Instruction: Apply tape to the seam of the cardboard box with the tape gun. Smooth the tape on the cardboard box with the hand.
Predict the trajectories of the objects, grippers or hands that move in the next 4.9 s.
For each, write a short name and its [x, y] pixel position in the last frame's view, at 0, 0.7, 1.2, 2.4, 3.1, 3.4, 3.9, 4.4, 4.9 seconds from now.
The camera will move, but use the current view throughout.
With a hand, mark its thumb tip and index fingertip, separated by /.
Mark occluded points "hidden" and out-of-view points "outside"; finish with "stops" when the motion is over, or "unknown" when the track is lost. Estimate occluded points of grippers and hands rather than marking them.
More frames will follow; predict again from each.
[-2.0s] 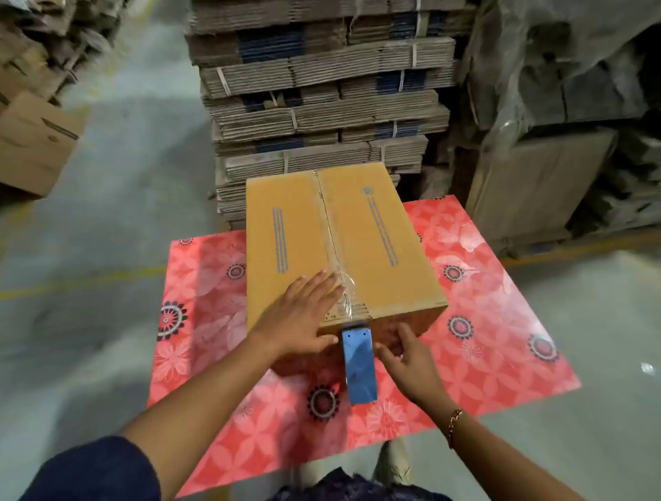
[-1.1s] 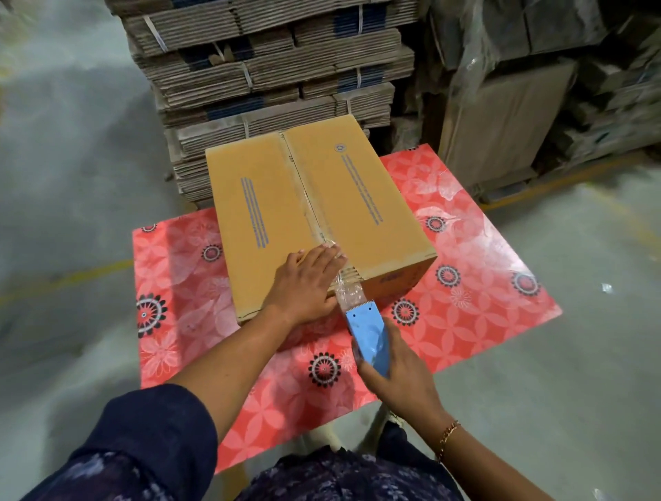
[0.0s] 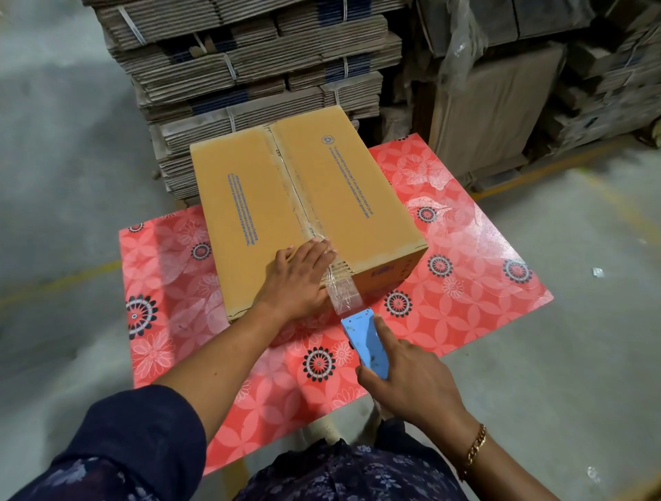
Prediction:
left hand: [324, 285]/[331, 251] [327, 291]/[328, 250] [331, 289]/[328, 249] [330, 291]/[329, 247] [339, 280]/[329, 249] [336, 284]/[326, 250] stops
right hand: [361, 360]/[380, 305] [350, 339]/[370, 331] [364, 371]/[354, 328] [348, 289]/[354, 295] [346, 285]/[350, 291] [355, 287]/[360, 298] [341, 279]/[344, 241] [346, 279]/[344, 241] [350, 282]/[344, 243]

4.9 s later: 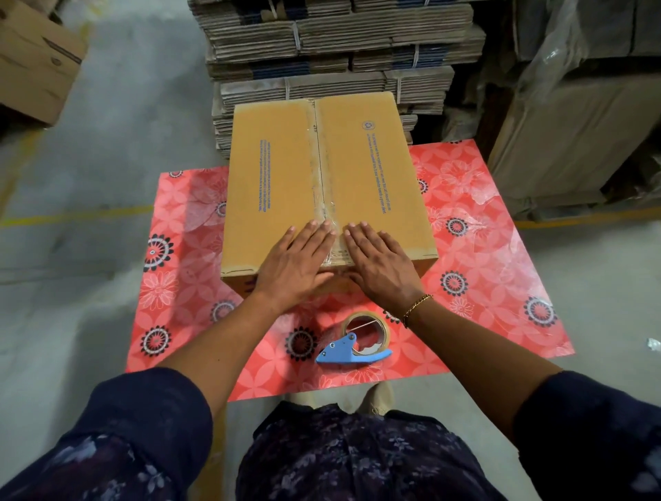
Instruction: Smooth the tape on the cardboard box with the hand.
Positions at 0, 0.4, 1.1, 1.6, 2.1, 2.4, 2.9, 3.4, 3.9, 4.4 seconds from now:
left hand: [331, 272]/[328, 230] [328, 274]/[330, 229] [321, 279]/[328, 229] [324, 287]/[329, 228] [314, 284]/[327, 231] [309, 278]/[328, 229] [316, 282]/[328, 230] [327, 284]/[328, 225] [302, 279]/[282, 229] [250, 222]/[205, 178]
right hand: [348, 272]/[352, 232] [351, 271]/[352, 231] [353, 274]/[351, 231] [345, 283]/[352, 237] [355, 266]/[351, 234] [340, 286]/[351, 240] [350, 280]/[351, 237] [339, 274]/[353, 229] [365, 273]/[381, 222] [395, 205]/[424, 160]

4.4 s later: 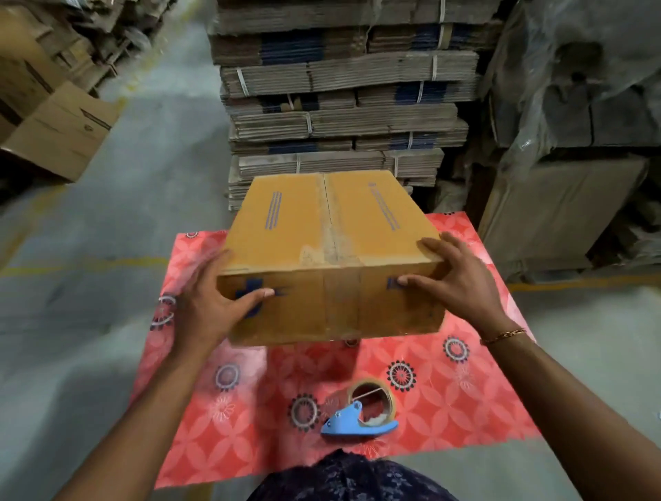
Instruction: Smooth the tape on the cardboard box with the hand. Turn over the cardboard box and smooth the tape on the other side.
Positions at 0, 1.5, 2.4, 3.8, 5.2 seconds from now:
brown cardboard box: [333, 258] [333, 194] [333, 194] [333, 282] [229, 271]
left hand: [269, 291]/[231, 251] [331, 116]/[303, 136] [335, 129]/[312, 129] [319, 335]/[312, 298] [163, 329]/[164, 320]
right hand: [400, 280]/[423, 240] [340, 136]/[376, 126] [340, 139]/[375, 127] [376, 327]/[369, 282] [317, 300]/[335, 293]

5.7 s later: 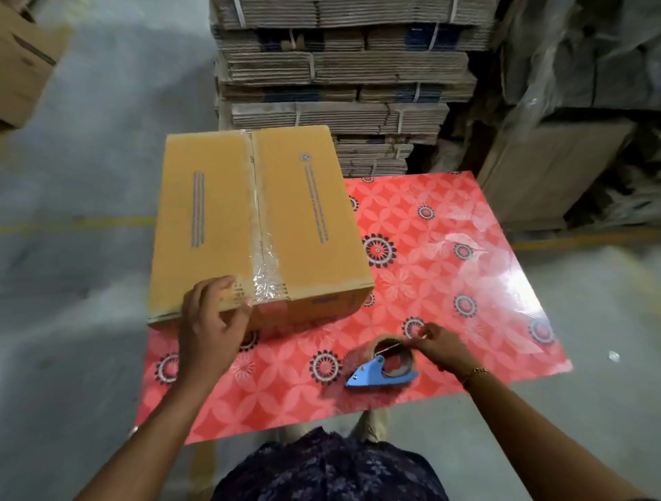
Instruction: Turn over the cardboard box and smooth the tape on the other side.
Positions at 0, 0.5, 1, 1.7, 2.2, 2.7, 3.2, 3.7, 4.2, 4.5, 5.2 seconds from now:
blue tape gun with clear tape roll: [384, 365] [397, 335] [419, 196] [394, 95] [394, 100] [399, 122] [340, 222] [339, 241] [345, 240] stops
left hand: [248, 303]/[235, 285] [338, 309]/[338, 316] [414, 181]/[465, 209] [387, 104]/[450, 118] [390, 104]/[444, 115] [397, 126]/[435, 138] [331, 228]/[337, 224] [315, 239]/[309, 232] [332, 302]/[338, 283] [341, 298]/[342, 292] [345, 295]/[344, 293]
right hand: [404, 341]/[418, 341] [418, 317]/[429, 331] [421, 153]/[416, 134] [447, 193]/[422, 223] [446, 198]/[441, 223] [449, 245]/[445, 267] [369, 285]/[365, 294] [355, 294]/[348, 301] [354, 292]/[347, 302] [355, 292]/[347, 301] [370, 292]/[369, 282]

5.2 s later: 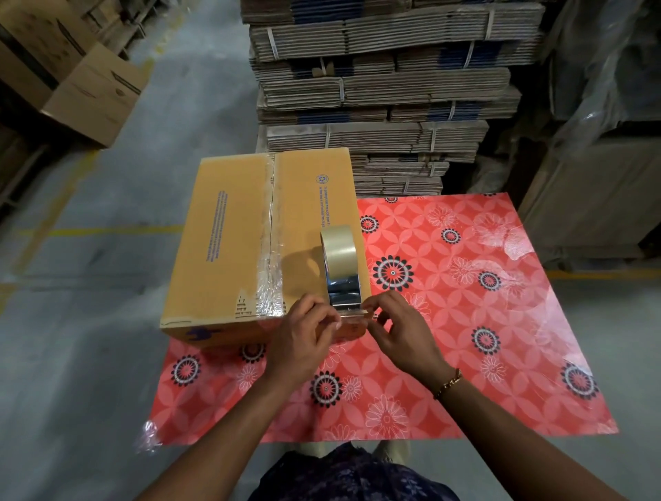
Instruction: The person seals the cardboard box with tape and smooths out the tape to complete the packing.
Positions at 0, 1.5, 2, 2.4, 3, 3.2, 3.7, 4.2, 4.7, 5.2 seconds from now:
blue tape gun with clear tape roll: [341, 265] [341, 265] [341, 265] [341, 265] [341, 265] [342, 271] [364, 269] [394, 296] [375, 311] [368, 339]
left hand: [338, 321]/[337, 318] [345, 315]/[335, 315] [347, 313]/[327, 310] [343, 317]/[331, 311] [340, 316]/[332, 315] [341, 317]/[332, 317] [319, 293]/[313, 291] [372, 276]/[359, 253] [355, 266]/[362, 267] [365, 285]/[366, 289]
right hand: [364, 320]/[364, 309] [349, 307]/[352, 323] [352, 309]/[354, 320] [358, 311]/[356, 321] [333, 233]/[355, 210] [310, 248]/[323, 220] [366, 253]/[368, 257] [415, 308]/[402, 299] [397, 333]/[384, 330] [382, 360]/[370, 340]

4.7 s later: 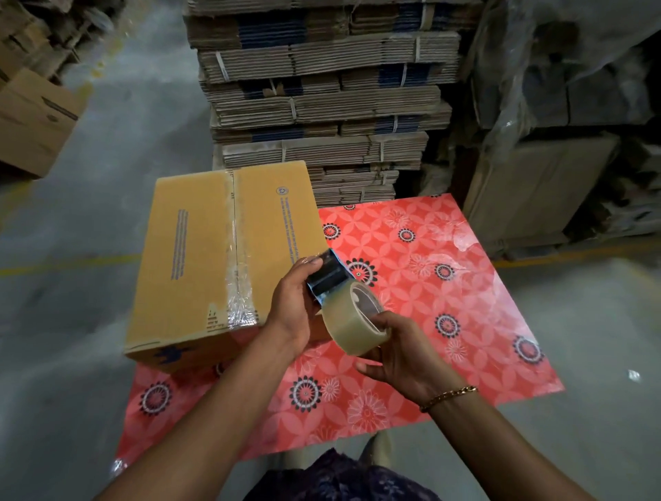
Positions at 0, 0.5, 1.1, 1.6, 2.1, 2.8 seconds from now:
blue tape gun with clear tape roll: [344, 304] [340, 331] [356, 342] [411, 331] [464, 296] [454, 282]
left hand: [321, 263]/[328, 263] [332, 279]/[333, 282] [350, 283]/[363, 291] [400, 261]/[420, 283] [397, 285]/[410, 303] [413, 280]/[418, 296]
right hand: [366, 321]/[354, 321] [355, 347]/[343, 332] [379, 344]/[354, 346] [438, 331]/[412, 333] [487, 299]/[467, 305] [477, 276]/[472, 289]

